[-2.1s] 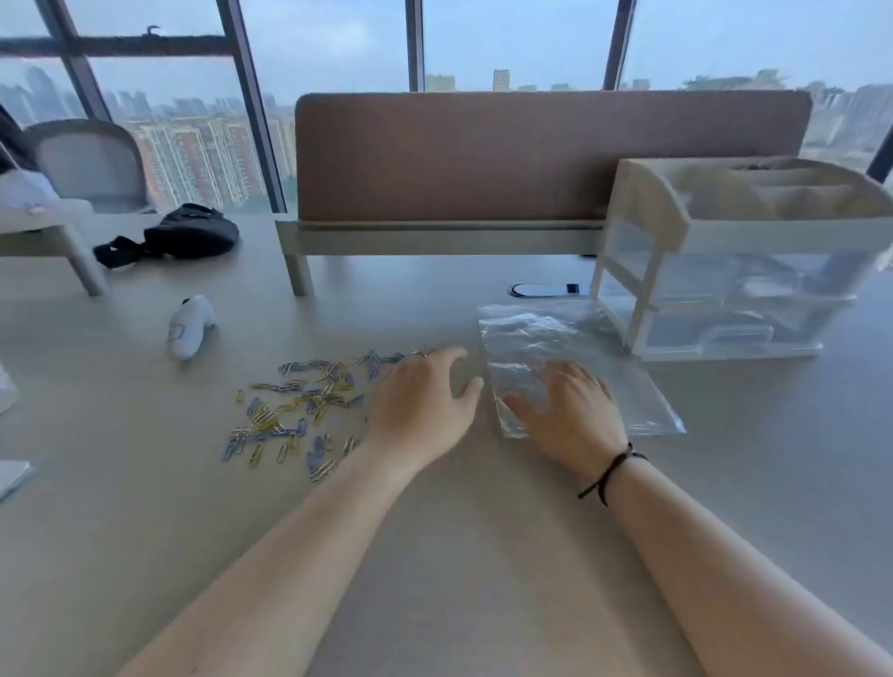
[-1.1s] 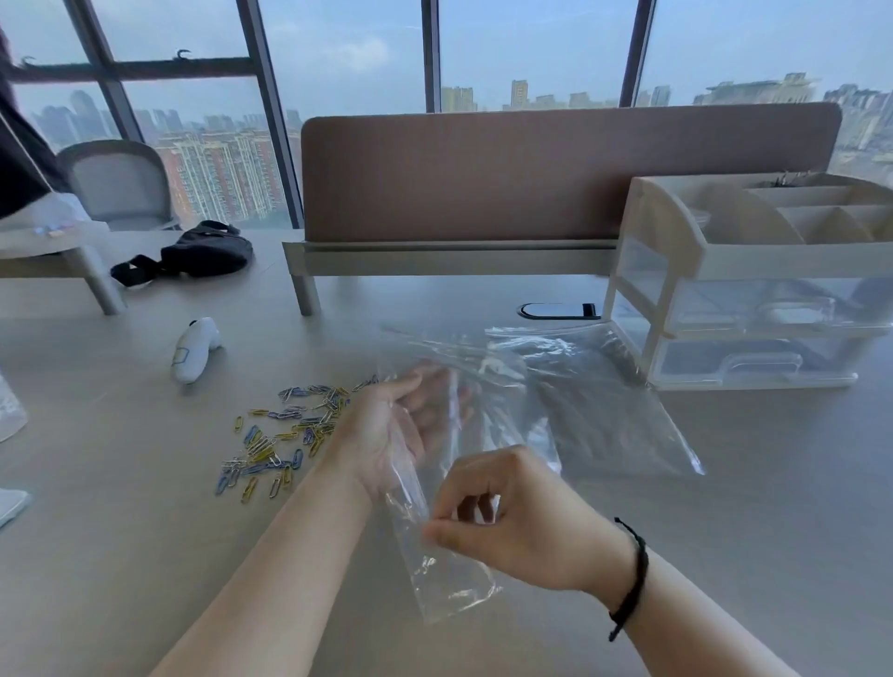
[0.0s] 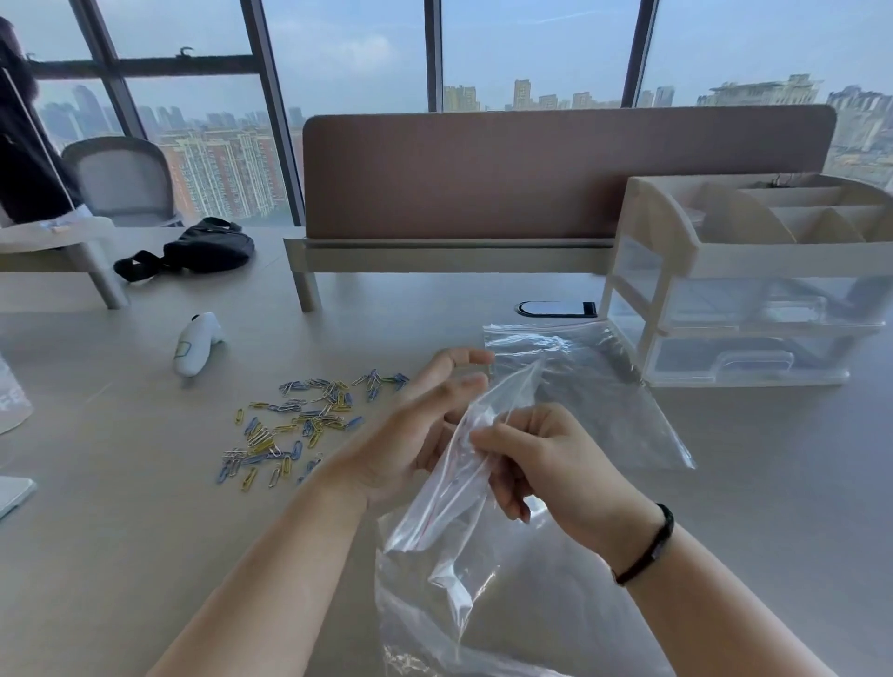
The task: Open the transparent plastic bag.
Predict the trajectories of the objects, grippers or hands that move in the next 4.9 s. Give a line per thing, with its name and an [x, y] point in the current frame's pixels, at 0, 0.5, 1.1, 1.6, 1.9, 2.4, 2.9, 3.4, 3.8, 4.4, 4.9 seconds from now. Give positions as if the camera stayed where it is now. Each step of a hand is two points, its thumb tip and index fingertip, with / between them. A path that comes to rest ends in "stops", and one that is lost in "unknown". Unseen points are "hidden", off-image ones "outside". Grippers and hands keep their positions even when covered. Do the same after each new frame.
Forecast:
transparent zip plastic bag: [502, 558] [469, 651] hidden outside outside outside outside outside outside outside outside
left hand: [494, 379]/[497, 364] [378, 437]/[412, 426] outside unknown
right hand: [473, 435]/[498, 475] [438, 485]/[487, 550] unknown

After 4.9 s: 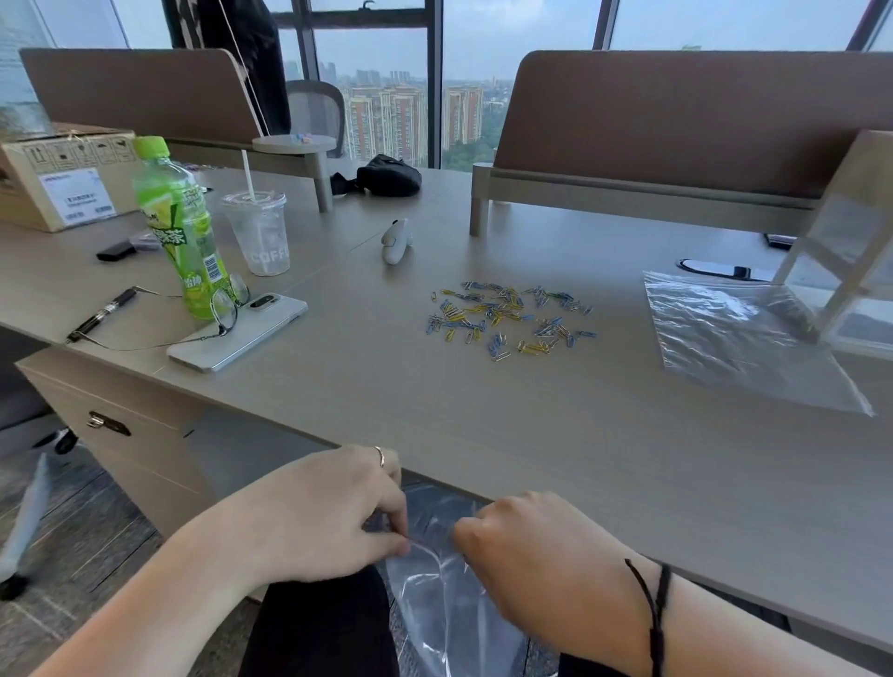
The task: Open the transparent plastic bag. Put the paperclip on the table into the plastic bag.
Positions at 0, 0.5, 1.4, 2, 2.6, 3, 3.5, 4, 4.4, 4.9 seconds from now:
transparent zip plastic bag: [446, 593] [455, 604] [458, 581] [460, 586] [459, 584] [459, 569] [460, 543] [457, 539] [454, 552] [456, 564]
bunch of blue, yellow and silver paperclips: [505, 318] [505, 318] [494, 314] [470, 470] [482, 312] [482, 312] [487, 310] [479, 314] [472, 323] [468, 412]
left hand: [423, 542]/[413, 530] [456, 543]/[447, 540] [442, 569]/[443, 559] [443, 557]/[445, 547] [446, 553]/[445, 546] [443, 546]/[444, 541] [441, 528]/[438, 528] [438, 528]/[434, 530] [438, 530]/[431, 535] [444, 531]/[440, 534]
right hand: [504, 548]/[487, 558] [444, 536]/[452, 535] [497, 351]/[487, 356] [462, 390]/[430, 451] [452, 368]/[388, 428] [487, 341]/[437, 392] [544, 279]/[550, 294] [498, 314]/[506, 314] [478, 385]/[476, 356] [453, 348]/[428, 375]

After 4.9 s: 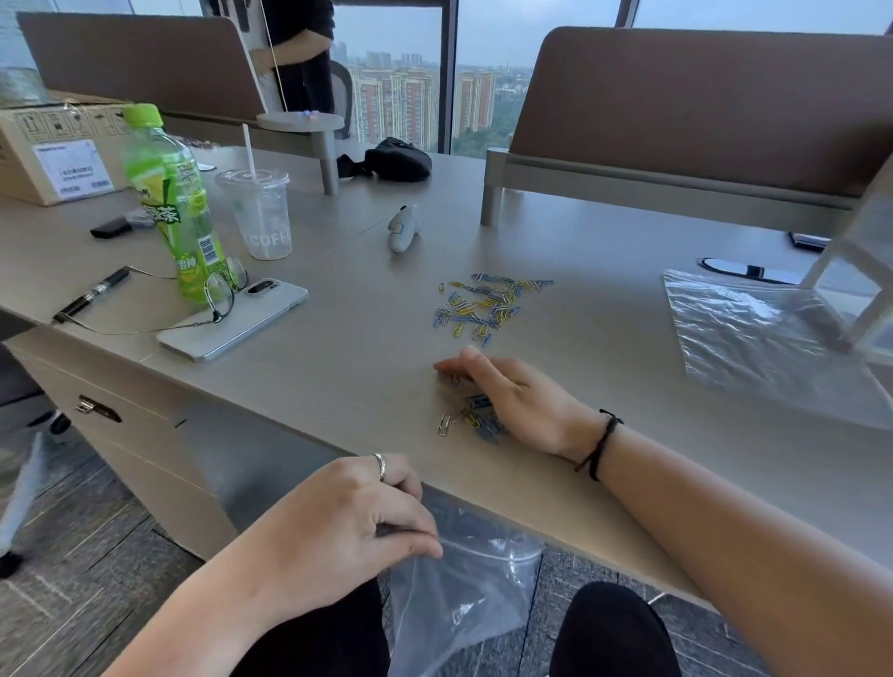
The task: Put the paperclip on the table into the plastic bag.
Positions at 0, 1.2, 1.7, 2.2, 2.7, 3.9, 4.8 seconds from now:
transparent zip plastic bag: [460, 586] [463, 590] [464, 601] [456, 605] [453, 607] [447, 623] [457, 585]
bunch of blue, yellow and silver paperclips: [477, 416] [479, 459] [467, 482] [482, 309] stops
left hand: [448, 550]/[443, 551] [446, 549]/[442, 549] [450, 561]/[452, 555] [451, 563]/[450, 557] [450, 560]/[448, 558] [439, 580]/[424, 575] [430, 562]/[454, 561]
right hand: [463, 347]/[434, 373] [466, 348]/[413, 406] [462, 361]/[394, 419] [464, 379]/[398, 400] [467, 376]/[407, 409] [509, 583]/[499, 593] [503, 312]/[505, 328]

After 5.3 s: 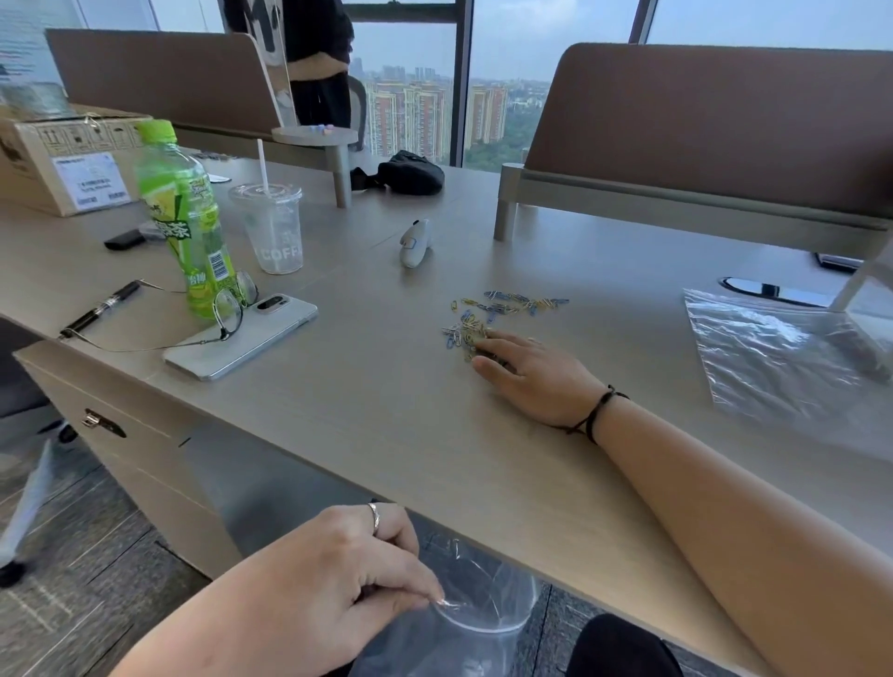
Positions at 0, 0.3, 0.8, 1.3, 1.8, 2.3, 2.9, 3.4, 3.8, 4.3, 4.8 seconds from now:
transparent zip plastic bag: [453, 625] [446, 635] [448, 652] [447, 651] [446, 654] [455, 669] [464, 619] [448, 541] [454, 542] [471, 625] [469, 674]
bunch of blue, yellow and silver paperclips: [477, 335] [486, 419] [474, 475] [473, 507] [483, 522] [487, 321] [487, 321] [478, 319] [459, 337] [457, 408] [469, 482]
left hand: [433, 606]/[456, 599] [430, 607]/[452, 602] [428, 606]/[452, 605] [429, 604]/[449, 601] [437, 600]/[457, 602] [464, 604]/[477, 610] [457, 588]/[473, 585] [431, 568]/[392, 570] outside/[391, 605] [455, 613]/[468, 605] [460, 644]/[469, 638]
right hand: [476, 358]/[475, 341] [477, 429]/[461, 400] [490, 376]/[458, 392] [440, 385]/[380, 456] [508, 383]/[431, 441] [496, 416]/[411, 462] [525, 298]/[518, 310] [492, 268]/[502, 280] [433, 295]/[418, 311] [439, 380]/[412, 394] [465, 438]/[434, 465]

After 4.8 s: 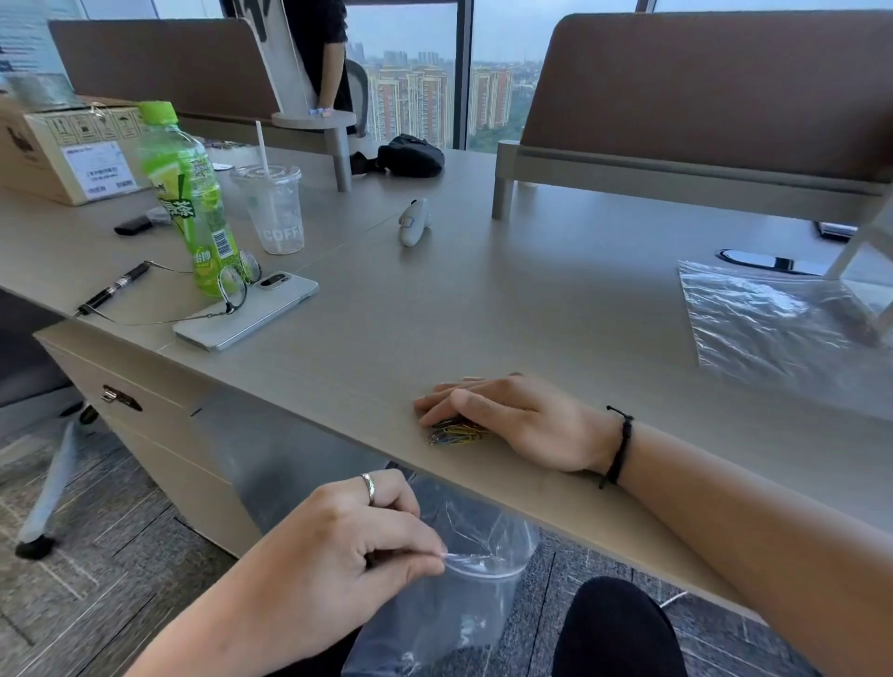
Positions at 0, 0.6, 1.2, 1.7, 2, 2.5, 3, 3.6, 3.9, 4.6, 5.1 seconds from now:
bunch of blue, yellow and silver paperclips: [456, 431] [479, 454] [459, 463] [466, 453] [479, 438] [471, 480] [492, 469] [479, 475] [494, 495] [490, 478] hidden
left hand: [445, 568]/[454, 564] [453, 553]/[459, 549] [445, 553]/[454, 550] [449, 555]/[458, 551] [448, 555]/[455, 550] [449, 552]/[458, 551] [452, 550]/[462, 543] [454, 552]/[464, 544] [454, 550]/[462, 543] [461, 544]/[473, 539] [462, 544]/[470, 543]
right hand: [454, 393]/[427, 422] [465, 390]/[433, 439] [486, 354]/[415, 382] [514, 351]/[436, 382] [483, 455]/[461, 387] [472, 492]/[424, 454] [494, 505]/[445, 433] [485, 524]/[441, 427] [487, 529]/[414, 461] [499, 360]/[442, 389] [470, 365]/[407, 413]

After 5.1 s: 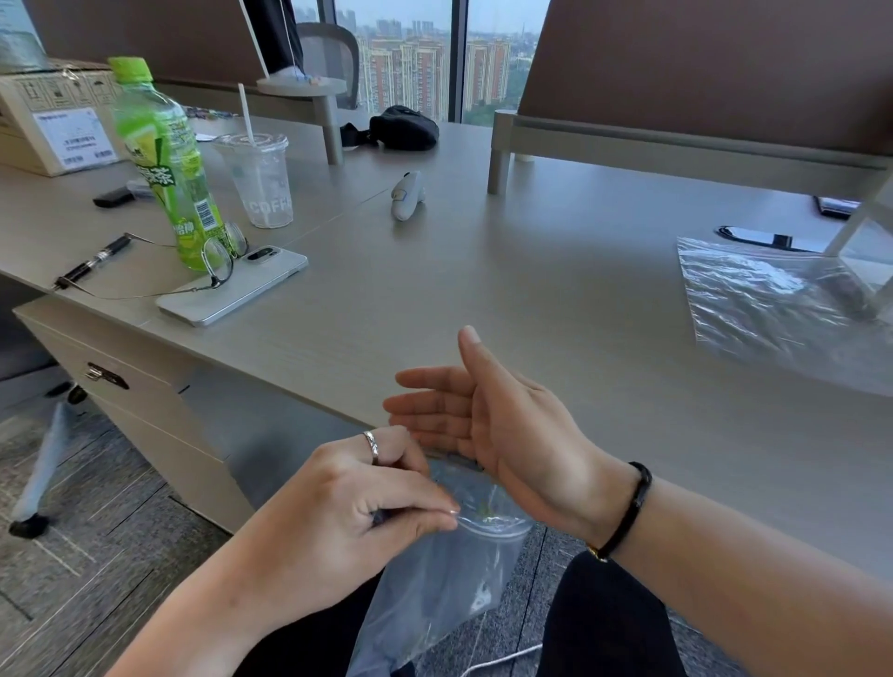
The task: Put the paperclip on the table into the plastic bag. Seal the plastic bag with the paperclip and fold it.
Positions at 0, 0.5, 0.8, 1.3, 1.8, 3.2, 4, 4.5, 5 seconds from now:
transparent zip plastic bag: [444, 575] [436, 578] [406, 604] [426, 590] [642, 400] [580, 367] [594, 355] [591, 349] [586, 343]
bunch of blue, yellow and silver paperclips: hidden hidden hidden hidden [727, 665] [639, 460] [633, 434] stops
left hand: [454, 518]/[462, 517] [445, 528]/[453, 528] [402, 579]/[379, 584] [347, 467]/[295, 453] [573, 154]/[480, 161] [531, 199]/[512, 202] [618, 337]/[616, 304] [626, 400]/[613, 308] [595, 366]/[564, 300]
right hand: [463, 338]/[398, 388] [479, 354]/[431, 373] [465, 600]/[436, 560] [612, 520]/[602, 500] outside [650, 316]/[686, 266] [615, 310]/[600, 289] [584, 356]/[583, 295] [582, 355]/[583, 305]

